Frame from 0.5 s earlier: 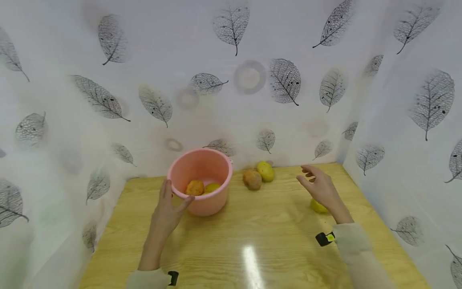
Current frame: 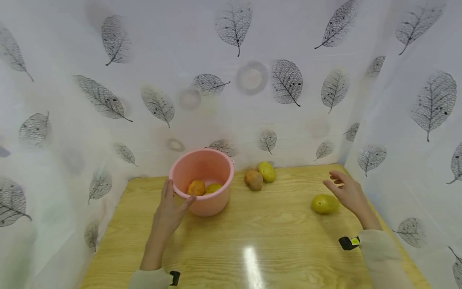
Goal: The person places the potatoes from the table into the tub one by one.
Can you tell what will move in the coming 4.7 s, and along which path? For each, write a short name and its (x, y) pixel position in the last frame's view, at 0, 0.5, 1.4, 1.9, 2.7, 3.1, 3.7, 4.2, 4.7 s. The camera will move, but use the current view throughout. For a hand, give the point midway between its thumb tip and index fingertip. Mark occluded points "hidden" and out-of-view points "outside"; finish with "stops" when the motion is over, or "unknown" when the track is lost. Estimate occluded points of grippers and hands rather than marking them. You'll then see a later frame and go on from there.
long yellow potato: (325, 204) (325, 204) (325, 204) (325, 204) (324, 204) (323, 203) (327, 199) (327, 191) (322, 183)
right hand: (326, 177) (326, 192) (325, 202) (327, 204) (327, 205) (326, 204) (328, 200) (329, 193) (324, 184)

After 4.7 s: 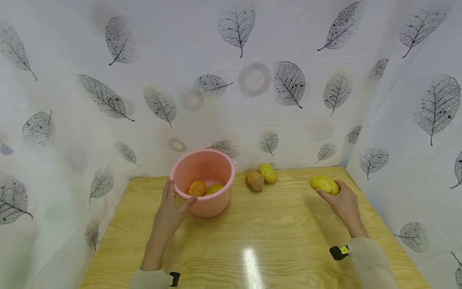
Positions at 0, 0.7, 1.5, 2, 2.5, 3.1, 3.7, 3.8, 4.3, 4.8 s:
long yellow potato: (324, 185) (316, 177) (289, 165) (265, 160) (246, 155) (220, 159) (200, 170) (198, 172) (195, 177) (197, 190)
right hand: (326, 186) (317, 177) (290, 166) (265, 162) (245, 157) (220, 162) (199, 172) (198, 174) (196, 181) (196, 183)

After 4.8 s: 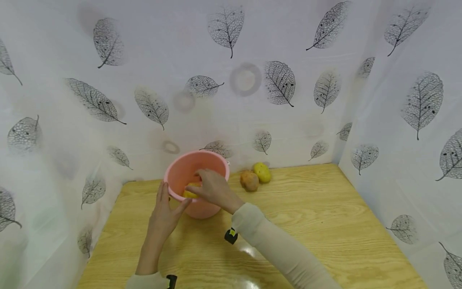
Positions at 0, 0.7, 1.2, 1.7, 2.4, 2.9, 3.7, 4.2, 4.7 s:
right hand: (189, 185) (194, 181) (210, 170) (234, 161) (260, 157) (263, 159) (256, 178) (252, 181) (249, 180)

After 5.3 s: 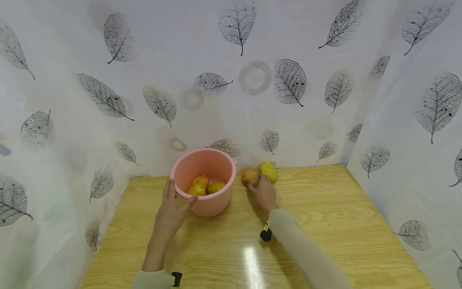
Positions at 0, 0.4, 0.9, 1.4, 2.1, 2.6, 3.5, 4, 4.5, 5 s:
brown potato: (250, 177) (251, 177) (253, 178) (256, 172) (258, 159) (259, 148) (241, 150) (219, 154) (211, 159) (210, 161)
right hand: (253, 180) (254, 180) (255, 180) (258, 175) (261, 161) (263, 150) (243, 152) (222, 155) (213, 160) (211, 162)

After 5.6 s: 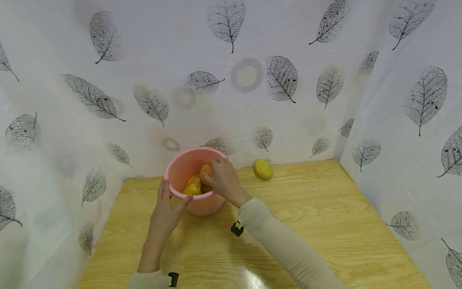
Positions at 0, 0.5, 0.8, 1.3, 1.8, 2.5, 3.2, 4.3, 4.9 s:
right hand: (206, 169) (212, 161) (224, 156) (252, 153) (272, 154) (277, 158) (268, 166) (262, 170) (262, 171)

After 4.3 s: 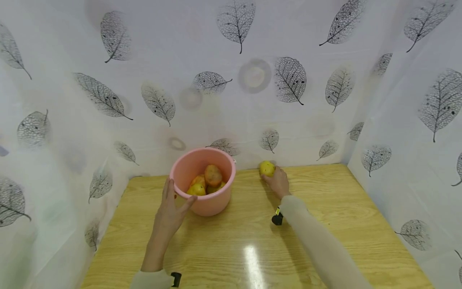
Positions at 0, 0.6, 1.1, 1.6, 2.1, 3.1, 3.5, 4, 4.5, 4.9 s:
short yellow potato: (267, 169) (267, 169) (269, 166) (271, 158) (271, 151) (271, 145) (258, 145) (234, 147) (211, 156) (199, 161)
right hand: (268, 172) (267, 173) (269, 170) (270, 162) (270, 155) (269, 149) (256, 148) (232, 152) (210, 159) (197, 161)

